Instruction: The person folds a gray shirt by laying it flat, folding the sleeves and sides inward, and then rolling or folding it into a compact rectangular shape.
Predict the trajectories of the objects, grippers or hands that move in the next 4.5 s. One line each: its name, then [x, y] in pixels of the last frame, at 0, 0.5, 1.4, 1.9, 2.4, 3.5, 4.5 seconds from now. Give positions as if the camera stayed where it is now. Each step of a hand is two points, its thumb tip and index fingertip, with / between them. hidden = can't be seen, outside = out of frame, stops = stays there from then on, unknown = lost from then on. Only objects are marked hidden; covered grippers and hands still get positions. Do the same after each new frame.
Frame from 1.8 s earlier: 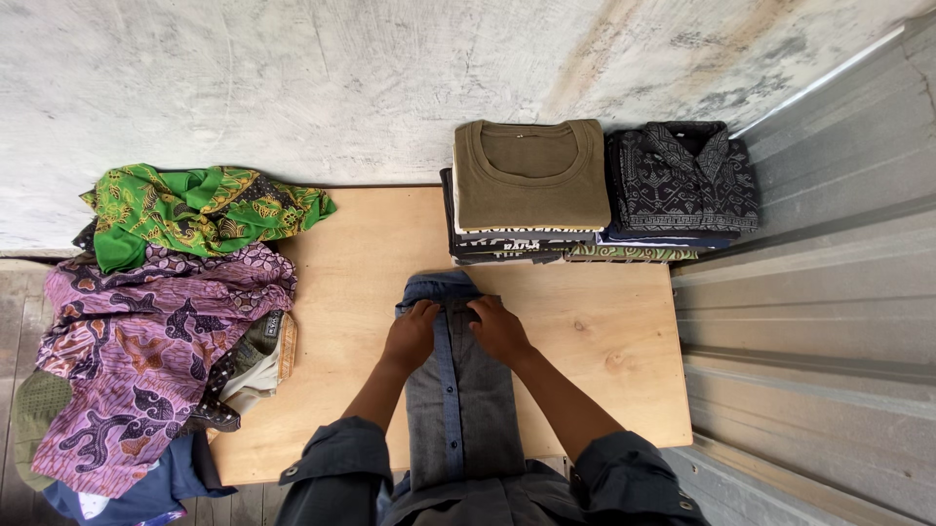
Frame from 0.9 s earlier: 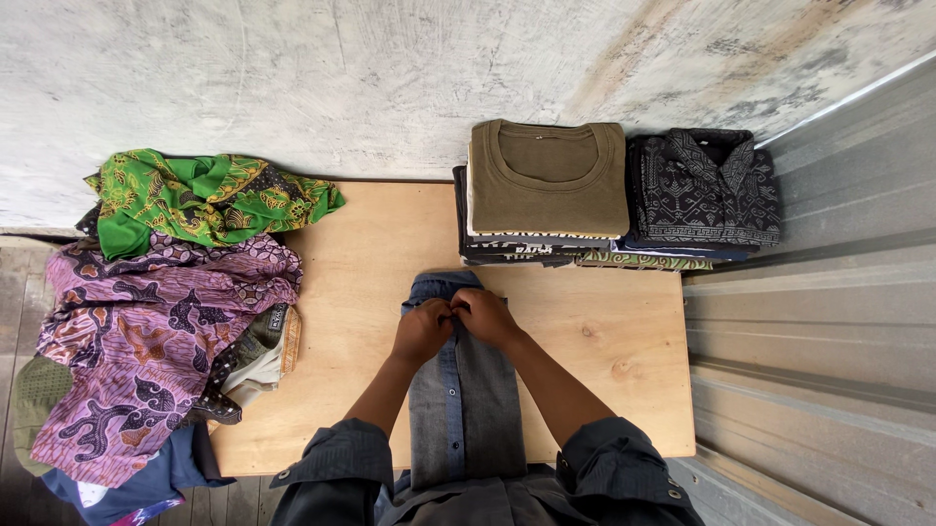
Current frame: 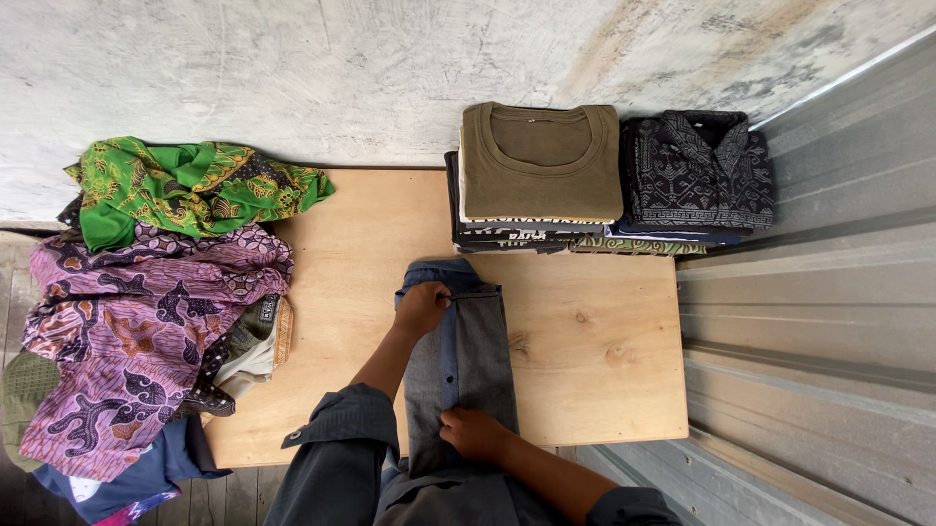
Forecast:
left hand: [446, 300]/[447, 296] [444, 295]/[444, 293] [406, 304]/[412, 296] [467, 406]/[455, 367] [463, 444]/[454, 396] [445, 388]/[450, 358] [408, 432]/[426, 400]
right hand: [449, 441]/[453, 439] [450, 442]/[450, 440] [493, 299]/[489, 287] [462, 404]/[466, 364] [460, 435]/[465, 389] [470, 382]/[470, 349] [505, 401]/[491, 375]

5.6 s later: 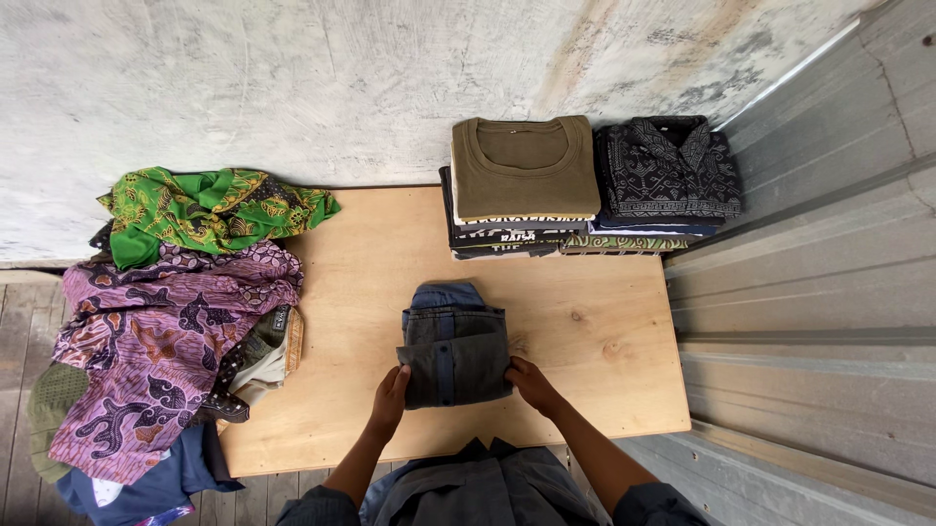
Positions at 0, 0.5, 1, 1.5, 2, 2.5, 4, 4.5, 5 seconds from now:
gray button-up shirt with blue collar: [455, 351] [457, 335] [456, 338] [456, 338] [456, 337] [454, 337] [475, 351] [494, 369] [498, 365]
left hand: [405, 362]/[418, 374] [421, 345]/[418, 350] [414, 329]/[406, 330] [420, 311]/[406, 308] [413, 319]/[387, 301] [422, 333]/[412, 337] [383, 311]/[381, 307] [459, 375]/[451, 367] [464, 354]/[453, 359]
right hand: [503, 370]/[495, 371] [495, 345]/[506, 332] [499, 331]/[514, 319] [497, 309]/[496, 314] [504, 307]/[509, 288] [464, 354]/[470, 323] [520, 370]/[509, 335] [533, 373]/[538, 358] [540, 356]/[540, 338]

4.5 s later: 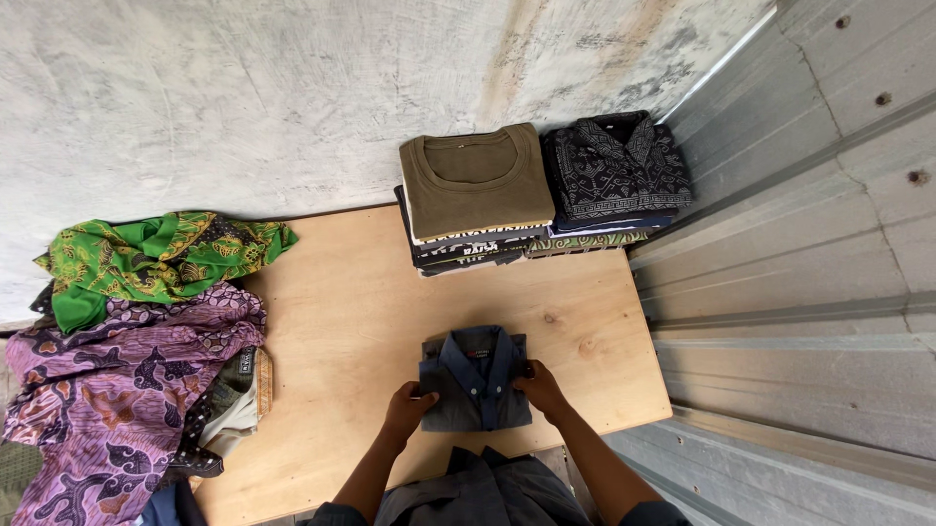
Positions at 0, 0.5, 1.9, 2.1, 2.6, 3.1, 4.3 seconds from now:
left hand: [437, 393]/[430, 385] [440, 371]/[429, 377] [437, 374]/[433, 377] [427, 352]/[434, 354] [432, 357]/[437, 355] [437, 403]/[423, 396] [446, 432]/[433, 413]
right hand: [512, 381]/[517, 363] [517, 362]/[516, 344] [523, 374]/[523, 367] [525, 355]/[528, 346] [525, 354]/[515, 345] [532, 396]/[528, 388] [525, 416]/[534, 410]

